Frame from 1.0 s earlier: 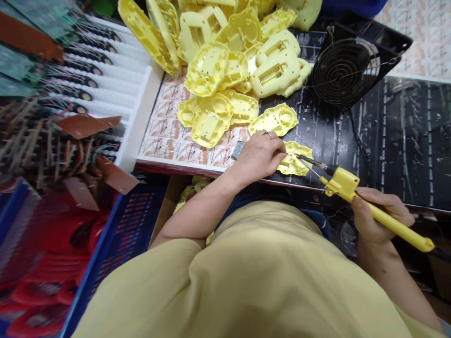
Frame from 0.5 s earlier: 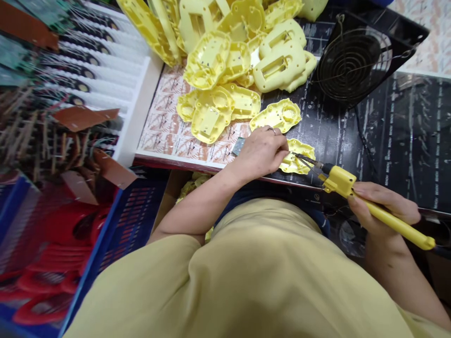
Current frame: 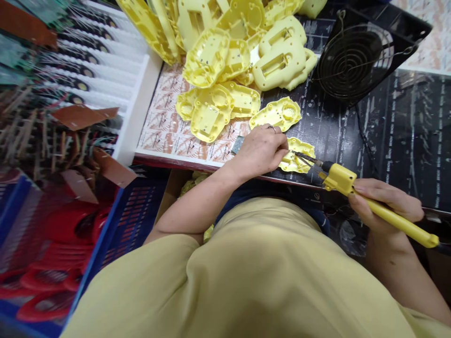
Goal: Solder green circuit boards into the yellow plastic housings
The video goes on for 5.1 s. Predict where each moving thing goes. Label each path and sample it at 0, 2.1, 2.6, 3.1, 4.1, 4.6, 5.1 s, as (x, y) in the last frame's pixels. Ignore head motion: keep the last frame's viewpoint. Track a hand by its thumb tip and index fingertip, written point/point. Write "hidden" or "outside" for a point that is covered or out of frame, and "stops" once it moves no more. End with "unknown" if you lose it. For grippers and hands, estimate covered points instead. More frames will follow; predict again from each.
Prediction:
yellow soldering gun: (352, 189) hidden hidden (341, 135) (324, 104) (316, 118) (400, 151)
yellow plastic housing: (276, 115) (276, 115) (276, 115) (276, 115) (276, 115) (289, 125) (300, 139)
green and brown circuit board: (238, 146) (245, 149) (255, 159) stops
green and brown circuit board: hidden hidden hidden (208, 110) (225, 151) hidden hidden
left hand: (283, 148)/(283, 154) (286, 156)/(288, 164) (66, 109)/(72, 117) (188, 69)/(200, 87) (257, 81)/(253, 103) (278, 125)/(281, 127) (290, 131)/(291, 135)

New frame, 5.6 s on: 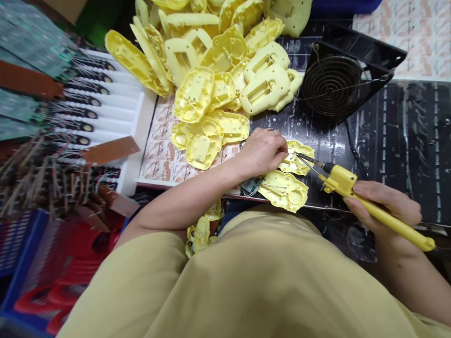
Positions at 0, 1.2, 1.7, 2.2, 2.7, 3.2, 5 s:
yellow soldering gun: (352, 192) (351, 190) (364, 190) (355, 203) (353, 199) (375, 191) hidden
yellow plastic housing: (230, 126) (230, 126) (230, 126) (230, 126) (230, 126) (230, 126) (256, 138)
yellow plastic housing: (204, 144) (204, 144) (204, 144) (204, 144) (204, 144) (204, 144) (243, 147)
yellow plastic housing: (182, 135) (182, 135) (182, 135) (182, 135) (182, 135) (182, 135) (211, 138)
left hand: (282, 152)/(283, 155) (282, 151)/(283, 154) (284, 153)/(283, 151) (283, 155)/(286, 156) (284, 154)/(285, 159) (284, 154)/(284, 159) (236, 171)/(248, 148)
right hand: (339, 195)/(349, 194) (339, 193)/(348, 198) (349, 195)/(364, 180) (345, 207)/(362, 187) (339, 202)/(350, 206) (351, 196)/(366, 197) unknown

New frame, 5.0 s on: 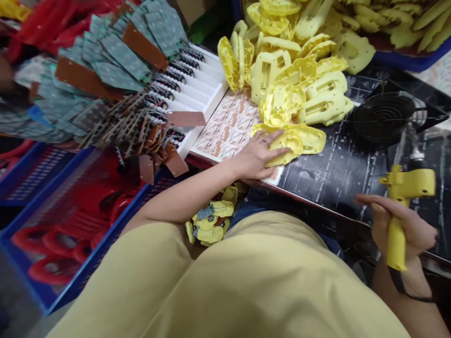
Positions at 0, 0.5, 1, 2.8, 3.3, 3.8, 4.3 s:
yellow soldering gun: hidden (375, 172) (402, 198) (379, 189) (377, 188) (373, 185) (370, 183)
yellow plastic housing: (306, 140) (351, 159) (363, 181) (336, 191) (331, 190) stops
yellow plastic housing: (283, 148) (319, 148) (311, 165) stops
yellow plastic housing: (264, 132) (292, 137) (297, 151) (301, 142) (294, 139) stops
left hand: (274, 166)/(290, 149) (297, 165)/(317, 154) (310, 174)/(317, 157) (302, 173)/(308, 151) (191, 118)/(190, 120) (268, 103)/(273, 105) (346, 181)/(328, 180)

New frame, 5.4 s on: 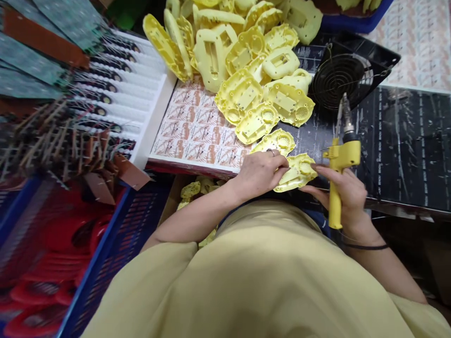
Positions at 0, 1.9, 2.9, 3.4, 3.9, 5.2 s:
yellow soldering gun: (338, 169) (363, 190) (340, 193) (349, 185) (346, 177) (363, 163)
yellow plastic housing: (295, 173) (332, 150) stops
yellow plastic housing: (275, 145) (284, 154) (285, 155) (286, 155) (287, 155) (277, 160)
left hand: (283, 166)/(284, 169) (277, 159)/(276, 163) (276, 158)/(275, 163) (275, 159)/(274, 163) (275, 156)/(274, 160) (258, 132)/(255, 125)
right hand: (302, 182)/(311, 167) (347, 200)/(371, 178) (338, 202)/(336, 199) (342, 192)/(350, 177) (340, 182)/(344, 174) (347, 181)/(348, 159)

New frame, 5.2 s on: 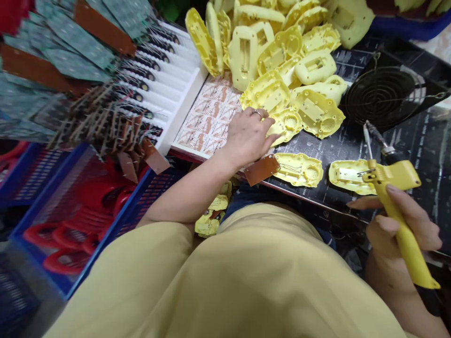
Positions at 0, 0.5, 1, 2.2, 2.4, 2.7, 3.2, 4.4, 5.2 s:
yellow soldering gun: (391, 195) (372, 180) (356, 167) (364, 170) (350, 187) (363, 180) (324, 130) hidden (338, 179)
yellow plastic housing: (280, 127) (286, 139) (286, 139) (292, 146) (292, 146) (292, 146) (291, 142) (294, 145) (294, 147)
left hand: (278, 138)/(276, 130) (253, 125)/(256, 125) (130, 82)/(131, 96) (285, 139)/(287, 142) (285, 137)/(287, 142) (285, 139)/(287, 141) (289, 147)/(291, 147) (284, 141)/(285, 146) (284, 140)/(284, 145)

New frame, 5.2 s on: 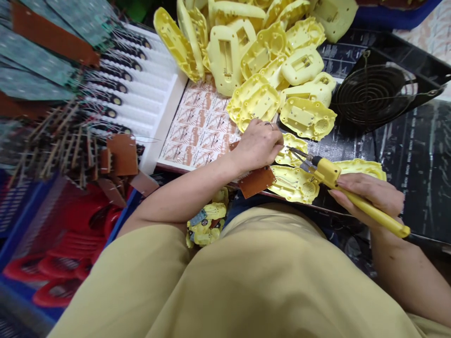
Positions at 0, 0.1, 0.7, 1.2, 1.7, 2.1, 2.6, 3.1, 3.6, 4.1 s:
yellow soldering gun: (338, 183) (342, 183) (354, 185) (349, 192) (334, 190) (354, 190) (396, 190) (386, 183) (388, 180) (345, 178)
yellow plastic housing: (359, 172) (359, 172) (359, 172) (359, 172) (359, 172) (359, 172) (359, 172) (352, 180) (344, 182) (307, 184)
yellow plastic housing: (293, 184) (293, 184) (293, 184) (293, 184) (293, 184) (293, 184) (293, 184) (242, 204) hidden hidden
yellow plastic housing: (289, 150) (289, 151) (289, 150) (288, 149) (289, 149) (289, 149) (285, 149) (238, 171) hidden hidden
yellow plastic housing: (308, 116) (308, 116) (308, 116) (308, 116) (308, 116) (308, 116) (308, 116) (308, 116) (308, 116) (302, 144)
green and brown circuit board: (256, 181) (256, 181) (256, 181) (256, 181) (256, 181) (256, 181) (257, 182) (206, 192) hidden hidden
left hand: (279, 144)/(279, 148) (279, 144)/(279, 148) (278, 144)/(279, 147) (278, 146)/(280, 148) (276, 148)/(279, 154) (277, 147)/(278, 153) (274, 170)/(278, 138) (206, 199)/(228, 173) (266, 155)/(280, 148) (302, 152)/(303, 135)
right hand: (328, 187)/(331, 190) (329, 187)/(333, 190) (342, 188)/(369, 169) (337, 194)/(353, 182) (321, 196)/(326, 194) (342, 196)/(346, 194) (353, 202)/(369, 179) (342, 194)/(356, 185) (342, 191)/(358, 181) (314, 192)/(319, 183)

